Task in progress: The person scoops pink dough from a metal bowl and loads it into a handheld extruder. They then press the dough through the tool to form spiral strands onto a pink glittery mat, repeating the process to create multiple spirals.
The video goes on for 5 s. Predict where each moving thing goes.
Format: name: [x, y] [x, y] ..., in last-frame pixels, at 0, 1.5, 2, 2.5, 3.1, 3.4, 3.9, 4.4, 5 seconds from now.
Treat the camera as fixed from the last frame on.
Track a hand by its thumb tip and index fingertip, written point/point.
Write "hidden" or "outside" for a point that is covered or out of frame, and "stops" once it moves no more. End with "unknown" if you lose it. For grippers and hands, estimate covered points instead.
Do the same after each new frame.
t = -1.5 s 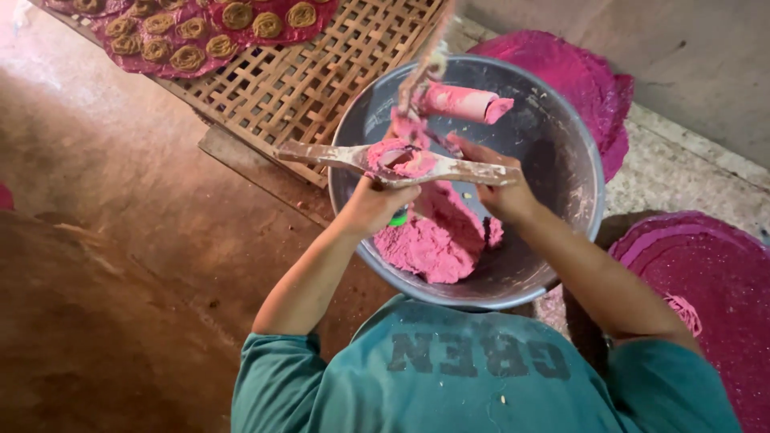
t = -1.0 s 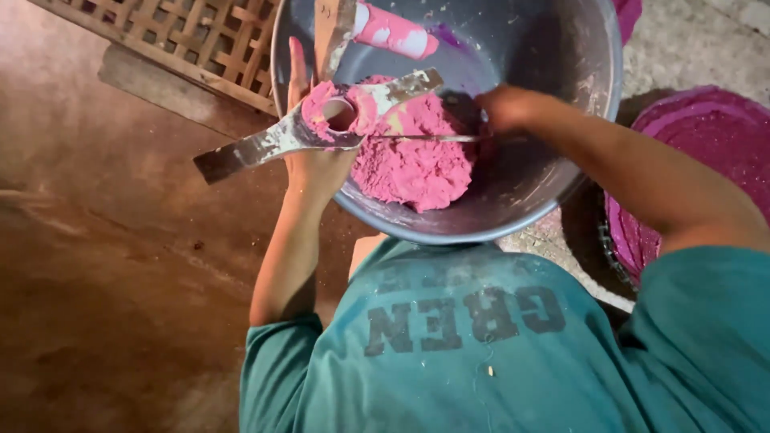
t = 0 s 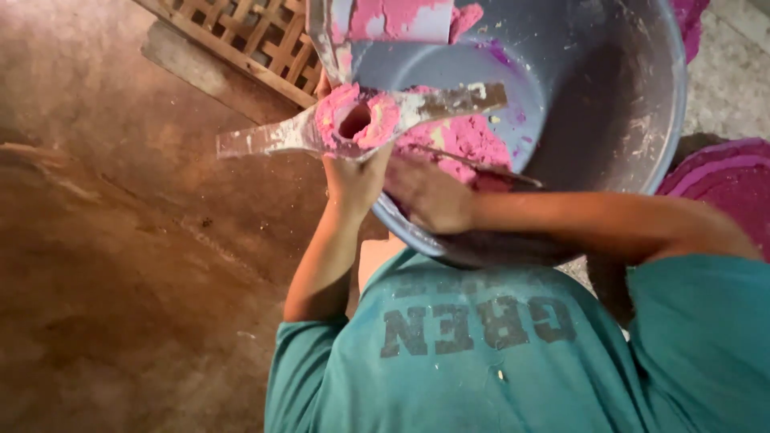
wooden handheld dough extruder: [356, 121] [352, 112] [366, 107] [432, 127] [383, 92] [385, 65] [389, 58] [413, 110] [402, 111]
flat metal knife: [481, 166] hidden [499, 175] [484, 150] [463, 113] [430, 120] [435, 116] hidden hidden
lump of pink dough: [457, 147] [429, 179] [426, 188] [421, 209] stops
left hand: [390, 130]/[385, 114] [381, 115]/[374, 100] [397, 115]/[358, 66] [434, 154]/[433, 80] [407, 113]/[356, 35] [389, 73]/outside [387, 74]/[352, 7] [421, 135]/[412, 64] [414, 128]/[394, 43]
right hand: [411, 212]/[382, 173] [444, 150]/[449, 150] [517, 179]/[498, 169] [479, 149]/[481, 146] [545, 133]/[516, 118] [454, 160]/[444, 117] [451, 142]/[447, 105] [465, 125]/[467, 118] [446, 144]/[447, 129]

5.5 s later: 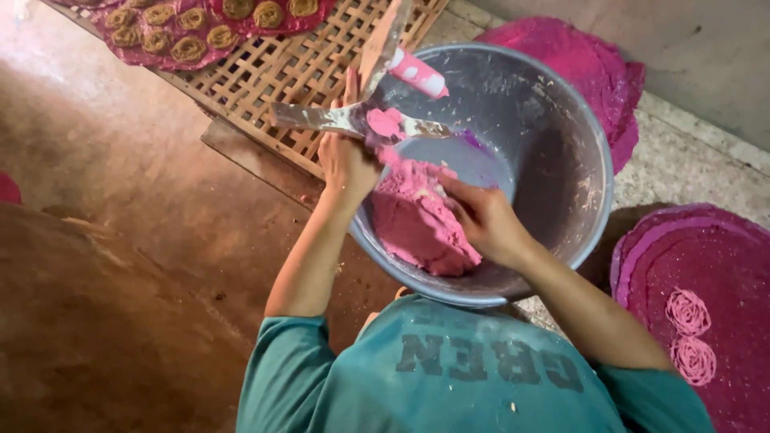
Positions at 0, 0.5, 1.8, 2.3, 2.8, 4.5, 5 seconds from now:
wooden handheld dough extruder: [380, 121] [336, 97] [750, 337] outside outside [757, 281] [761, 278]
flat metal knife: [431, 180] [432, 207] [466, 203] stops
round tray with pink glittery mat: [710, 313] [710, 313] [710, 313] [685, 294] [723, 306] [753, 302] [753, 302]
left hand: [383, 138]/[357, 91] [351, 116]/[337, 90] [722, 370]/[764, 329] [650, 239]/[628, 188] [622, 295]/[599, 252] [695, 178]/[726, 198] [700, 180]/[725, 197]
right hand: [451, 195]/[439, 163] [436, 215]/[425, 191] outside/[756, 353] outside outside outside outside

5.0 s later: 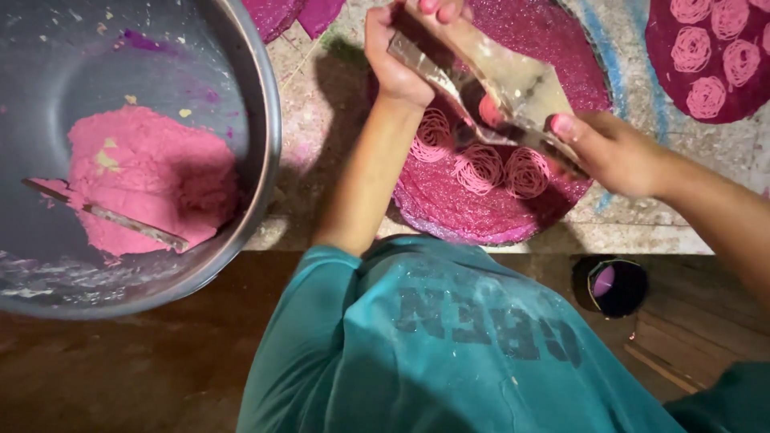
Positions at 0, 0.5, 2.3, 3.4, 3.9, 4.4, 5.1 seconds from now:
wooden handheld dough extruder: [496, 96] [493, 76] [507, 20] [547, 25] [528, 74] [535, 70] [576, 55]
round tray with pink glittery mat: [496, 126] [496, 126] [496, 126] [491, 137] [469, 117] stops
left hand: [385, 2]/[416, 15] [415, 60]/[437, 81] outside [429, 34]/[424, 6] outside outside outside
right hand: [559, 120]/[555, 164] [553, 110]/[542, 141] [568, 45]/[550, 84] [590, 57]/[573, 91] [581, 102]/[562, 122] [592, 89]/[576, 126] [631, 80]/[619, 91]

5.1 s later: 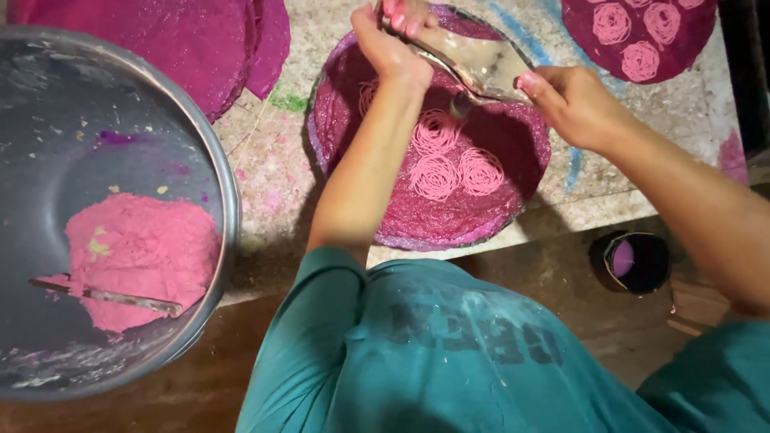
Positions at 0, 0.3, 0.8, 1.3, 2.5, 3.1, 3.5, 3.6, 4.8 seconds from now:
wooden handheld dough extruder: [475, 67] [461, 80] [529, 86] [631, 174] [360, 396] outside outside outside outside
flat metal knife: [106, 296] [106, 296] [106, 296] [106, 296] [106, 296] hidden hidden hidden [84, 355]
lump of pink dough: [141, 259] [141, 259] [141, 259] [141, 259] [141, 259] [141, 259] [141, 259] [141, 259] [103, 323]
left hand: outside/[389, 13] [392, 55]/[437, 86] [398, 122]/[412, 102] [453, 142]/[450, 137] [277, 315]/[261, 255] outside outside outside outside
right hand: [525, 77]/[527, 86] [511, 95]/[522, 118] [563, 114]/[544, 131] [645, 218]/[607, 206] [428, 387]/[370, 312] outside [78, 378]/[88, 361] [85, 367]/[89, 349] [28, 396]/[42, 376]

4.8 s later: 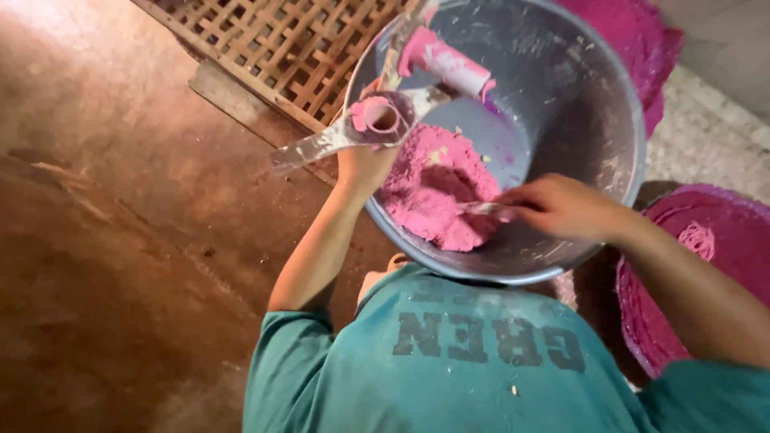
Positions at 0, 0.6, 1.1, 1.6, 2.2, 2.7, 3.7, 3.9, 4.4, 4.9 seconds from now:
wooden handheld dough extruder: [380, 118] [447, 156] [449, 147] [438, 129] [403, 83] [389, 70] [697, 305] outside outside outside
flat metal knife: [479, 209] hidden hidden hidden [437, 154] [435, 140] [368, 151] stops
lump of pink dough: [439, 190] [436, 158] stops
round tray with pink glittery mat: [710, 277] [710, 277] [710, 277] [710, 277] [710, 277] [710, 277] [710, 277] [710, 277] [688, 250] [685, 242]
left hand: [409, 121]/[392, 86] [449, 177]/[458, 135] [457, 165]/[463, 124] [455, 150]/[455, 117] [405, 103]/[386, 29] [381, 89]/[355, 27] [695, 324]/[711, 312] [756, 349]/outside [617, 293]/[597, 253] [641, 154]/[650, 130]
right hand: [504, 215]/[492, 206] [499, 163]/[498, 159] [493, 165]/[497, 161] [502, 154]/[499, 142] [466, 174]/[458, 136] [463, 165]/[452, 132] [764, 349]/outside outside outside outside

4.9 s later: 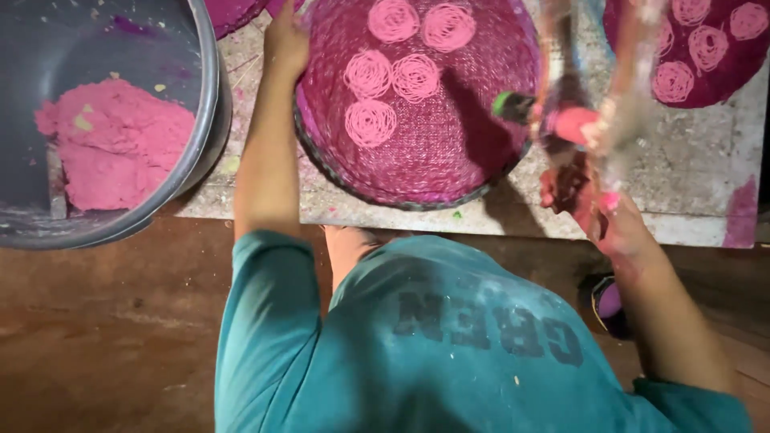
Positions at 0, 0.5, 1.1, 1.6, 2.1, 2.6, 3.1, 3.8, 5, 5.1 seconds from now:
wooden handheld dough extruder: [584, 124] [435, 133] [416, 118] [426, 117] [450, 99] [453, 80] [500, 95] [462, 106] [487, 69] [486, 71]
round tray with pink glittery mat: [415, 90] [400, 95] stops
left hand: [302, 28]/outside [292, 39]/[353, 24] [289, 32]/[321, 44] [289, 28]/[333, 50] [331, 27]/[381, 23] [380, 126]/[381, 90] [373, 140]/[386, 116] [360, 8]/[388, 30] outside [409, 9]/[445, 14]
right hand: [614, 194]/[561, 162] [500, 150]/[470, 189] [476, 132]/[480, 179] [487, 133]/[489, 178] [503, 117]/[500, 155] [498, 107]/[486, 132] [553, 130]/[508, 149] [514, 111]/[516, 165] [540, 88]/[532, 114] [536, 92]/[527, 112]

